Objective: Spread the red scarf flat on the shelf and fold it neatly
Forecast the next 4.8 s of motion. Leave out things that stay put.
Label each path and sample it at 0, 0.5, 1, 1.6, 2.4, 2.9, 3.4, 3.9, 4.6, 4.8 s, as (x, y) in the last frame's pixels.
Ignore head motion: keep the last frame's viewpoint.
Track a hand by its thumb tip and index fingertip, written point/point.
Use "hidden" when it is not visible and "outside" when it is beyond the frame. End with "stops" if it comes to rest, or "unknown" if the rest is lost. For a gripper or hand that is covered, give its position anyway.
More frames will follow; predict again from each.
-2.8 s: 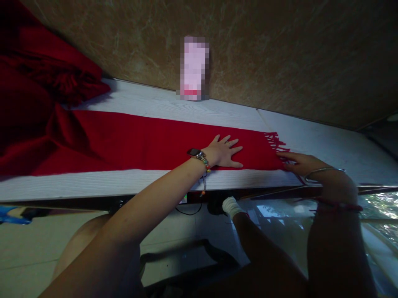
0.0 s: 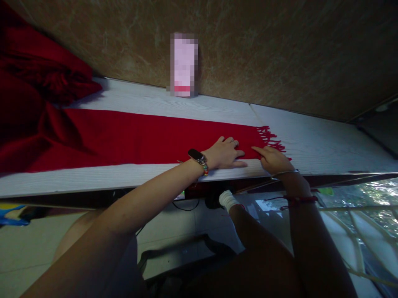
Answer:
left hand: (247, 166)/(242, 155) (248, 171)/(244, 155) (247, 163)/(243, 155) (245, 165)/(243, 157) (245, 162)/(243, 150) (232, 145)/(226, 135) (223, 140)/(214, 127) (224, 141)/(213, 127) (152, 144)/(149, 127) (145, 144)/(143, 129)
right hand: (261, 157)/(250, 147) (260, 152)/(250, 141) (258, 144)/(248, 140) (252, 140)/(242, 132) (243, 137)/(239, 130) (240, 139)/(240, 131) (234, 133)/(232, 125) (243, 135)/(242, 130) (210, 125)/(212, 112) (167, 142)/(167, 126)

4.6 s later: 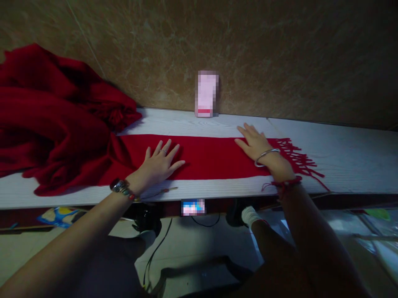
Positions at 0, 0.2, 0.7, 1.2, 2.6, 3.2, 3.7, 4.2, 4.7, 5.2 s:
left hand: (182, 161)/(179, 146) (176, 161)/(173, 148) (176, 162)/(174, 148) (177, 159)/(175, 148) (234, 178)/(236, 169) (227, 168)/(234, 164) (226, 169)/(232, 165) (227, 174)/(229, 173) (229, 173)/(230, 173) (237, 171)/(237, 170)
right hand: (233, 142)/(233, 130) (194, 159)/(193, 145) (248, 161)/(244, 151) (268, 155)/(269, 147) (301, 172)/(290, 172) (297, 172)/(289, 171) (301, 171)/(293, 171) (303, 174)/(293, 174) (306, 174)/(299, 175) (291, 176)/(282, 170)

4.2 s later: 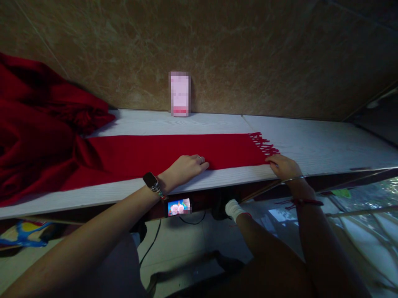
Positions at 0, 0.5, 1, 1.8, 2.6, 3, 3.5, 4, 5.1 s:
left hand: (201, 167)/(204, 167) (204, 167)/(205, 167) (211, 164)/(211, 164) (213, 159)/(214, 160) (212, 160)/(212, 161) (212, 164)/(213, 165) (213, 166)/(215, 165) (214, 166)/(216, 166) (213, 164)/(214, 154)
right hand: (271, 162)/(264, 163) (273, 162)/(268, 164) (261, 166)/(254, 161) (260, 162)/(254, 159) (267, 160)/(263, 162) (268, 161)/(263, 163) (265, 161)/(260, 163) (268, 163)/(262, 164) (237, 157)/(236, 150)

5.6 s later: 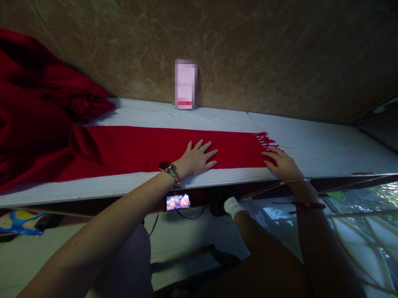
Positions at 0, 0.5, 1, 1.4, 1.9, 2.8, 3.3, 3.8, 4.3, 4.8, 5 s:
left hand: (216, 162)/(216, 152) (219, 168)/(222, 161) (220, 167)/(221, 162) (220, 167)/(220, 163) (220, 168)/(222, 163) (220, 168)/(224, 163) (236, 164)/(239, 163) (248, 161)/(255, 164) (247, 160)/(247, 150) (248, 164)/(250, 157) (249, 164)/(250, 156)
right hand: (264, 161)/(258, 155) (266, 163)/(257, 162) (263, 161)/(257, 161) (265, 161)/(260, 164) (263, 162)/(256, 162) (259, 160)/(254, 164) (266, 167)/(256, 170) (268, 166)/(259, 169) (272, 165)/(264, 164) (272, 165)/(263, 165) (274, 162)/(266, 164)

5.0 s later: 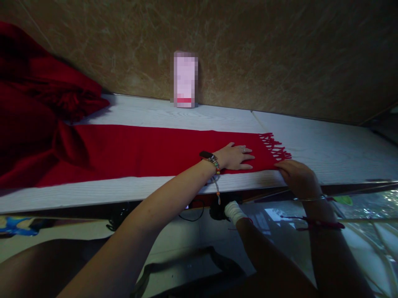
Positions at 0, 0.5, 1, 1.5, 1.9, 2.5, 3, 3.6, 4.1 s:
left hand: (252, 168)/(254, 159) (250, 166)/(249, 152) (232, 142)/(227, 129) (251, 169)/(249, 152) (243, 159)/(238, 143) (231, 144)/(227, 135) (215, 134)/(211, 122) unknown
right hand: (280, 167)/(271, 168) (280, 170)/(268, 168) (274, 166)/(266, 163) (265, 165)/(256, 164) (257, 156)/(250, 151) (245, 148)/(243, 141) (246, 147)/(245, 140) (244, 143)/(243, 137) (234, 140)/(233, 133)

